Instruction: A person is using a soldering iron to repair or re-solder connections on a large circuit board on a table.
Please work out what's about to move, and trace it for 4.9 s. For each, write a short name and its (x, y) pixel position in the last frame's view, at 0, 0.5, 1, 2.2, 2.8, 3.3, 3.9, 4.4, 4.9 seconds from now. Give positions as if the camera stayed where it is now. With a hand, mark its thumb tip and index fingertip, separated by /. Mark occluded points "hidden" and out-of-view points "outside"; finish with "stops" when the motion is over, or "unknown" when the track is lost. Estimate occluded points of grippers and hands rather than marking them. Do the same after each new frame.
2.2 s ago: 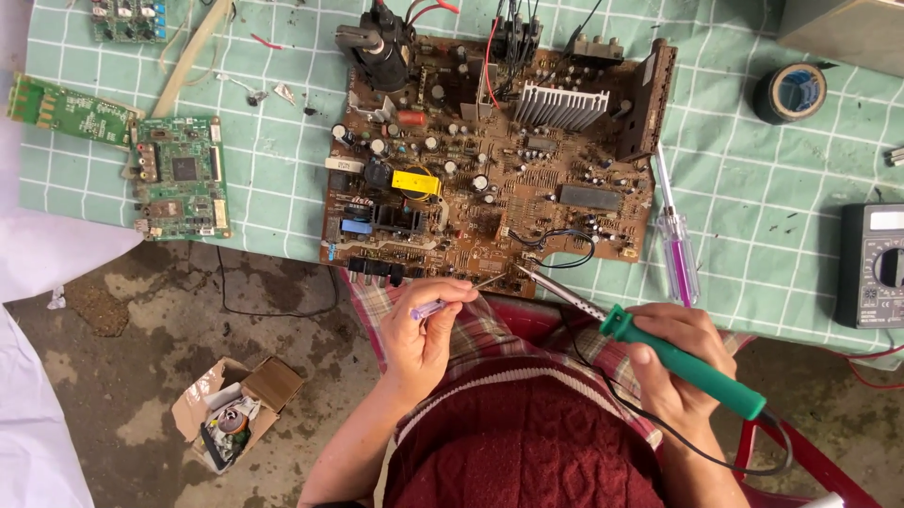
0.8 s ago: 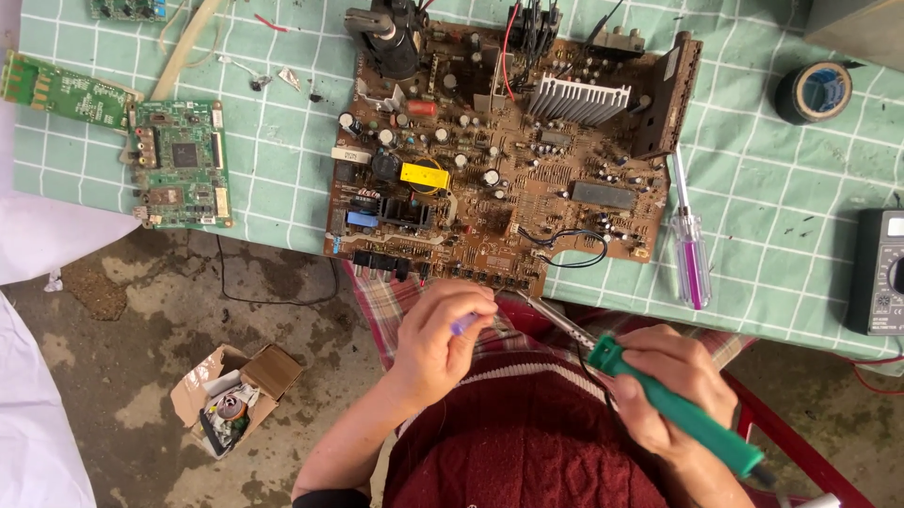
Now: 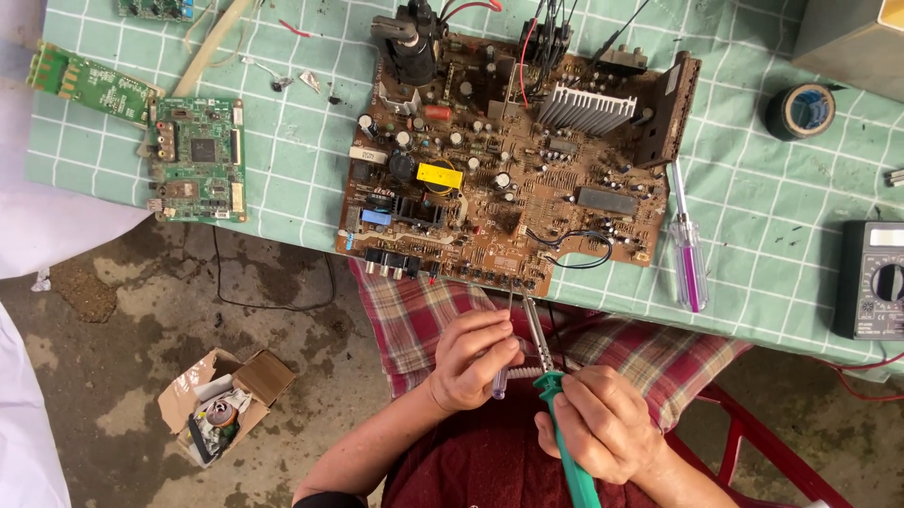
green-handled soldering iron: (558, 409) (607, 395) (567, 400) (563, 372) (575, 366) (588, 360) (588, 346) (582, 353) (577, 344)
small purple-handled screwdriver: (504, 356) (452, 337) (443, 334) (441, 329) (445, 329) (445, 330) (436, 300) (445, 297) (442, 296)
left hand: (520, 349)/(513, 342) (460, 336)/(458, 330) (453, 336)/(451, 325) (448, 329)/(450, 321) (450, 330)/(452, 323) (448, 329)/(451, 322) (447, 304)/(443, 295) stops
right hand: (539, 419)/(558, 404) (590, 397)/(603, 379) (548, 402)/(565, 384) (550, 374)/(562, 360) (564, 367)/(577, 356) (579, 367)/(591, 355) (582, 359)/(594, 344) (572, 363)/(589, 348) (566, 357)/(581, 339)

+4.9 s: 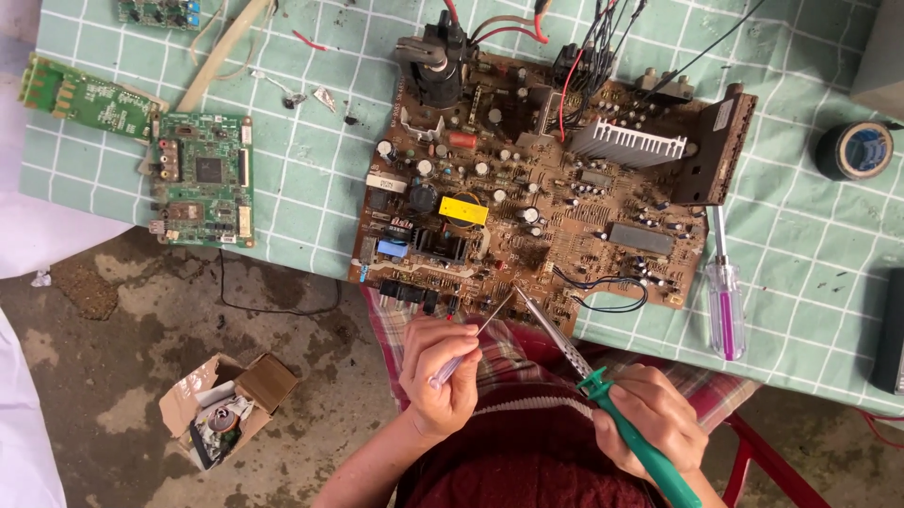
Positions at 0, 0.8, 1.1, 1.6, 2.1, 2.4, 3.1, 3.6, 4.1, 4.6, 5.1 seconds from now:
green-handled soldering iron: (609, 399) (578, 444) (571, 449) (578, 464) (590, 465) (592, 464) (611, 456) (625, 461) (659, 435) (655, 423) (626, 459)
small purple-handled screwdriver: (466, 347) (448, 378) (448, 376) (442, 389) (459, 388) (458, 388) (448, 385) (452, 383) (460, 348) (460, 355) (478, 377)
left hand: (476, 351)/(473, 342) (461, 379)/(458, 370) (456, 378)/(454, 369) (454, 385)/(449, 384) (471, 386)/(469, 379) (472, 388)/(469, 380) (461, 384)/(459, 376) (463, 384)/(461, 374) (469, 348)/(466, 342) (466, 355)/(464, 349) (490, 381)/(489, 367)
right hand: (596, 413)/(613, 395) (565, 440)/(584, 432) (552, 448)/(571, 438) (560, 461)/(578, 453) (574, 462)/(590, 454) (577, 458)/(593, 452) (600, 454)/(612, 444) (613, 457)/(626, 447) (650, 437)/(662, 421) (647, 421)/(653, 406) (611, 453)/(625, 442)

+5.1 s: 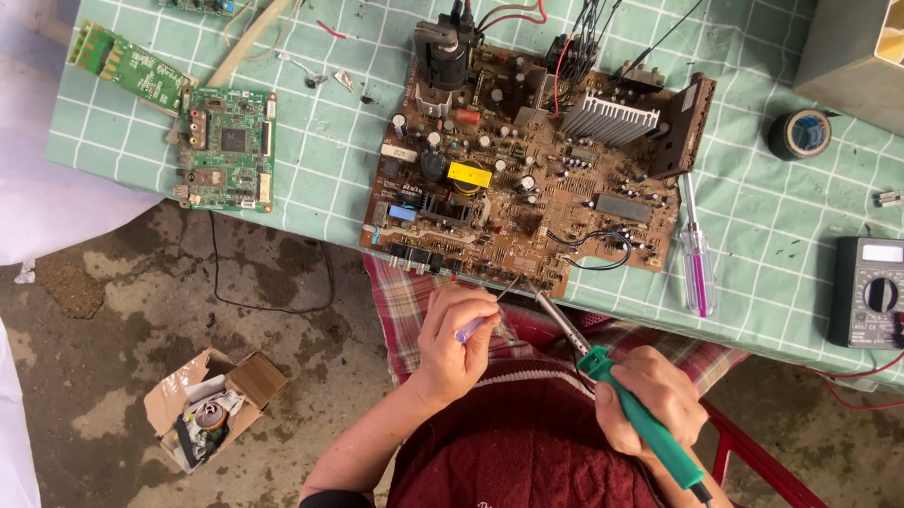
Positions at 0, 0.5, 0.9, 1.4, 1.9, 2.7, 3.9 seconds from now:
green-handled soldering iron: (616, 385) (605, 399) (608, 399) (610, 395) (618, 400) (621, 399) (568, 372)
small purple-handled screwdriver: (483, 315) (489, 327) (496, 328) (494, 326) (497, 329) (492, 327) (432, 318)
left hand: (494, 317)/(493, 306) (502, 329)/(501, 318) (513, 332)/(509, 320) (508, 326)/(505, 315) (509, 332)/(507, 320) (505, 328)/(504, 317) (440, 315)/(438, 310)
right hand: (603, 381)/(614, 371) (590, 394)/(602, 388) (592, 395)/(607, 389) (595, 392)/(610, 385) (607, 394)/(618, 387) (605, 395)/(620, 385) (554, 372)/(568, 360)

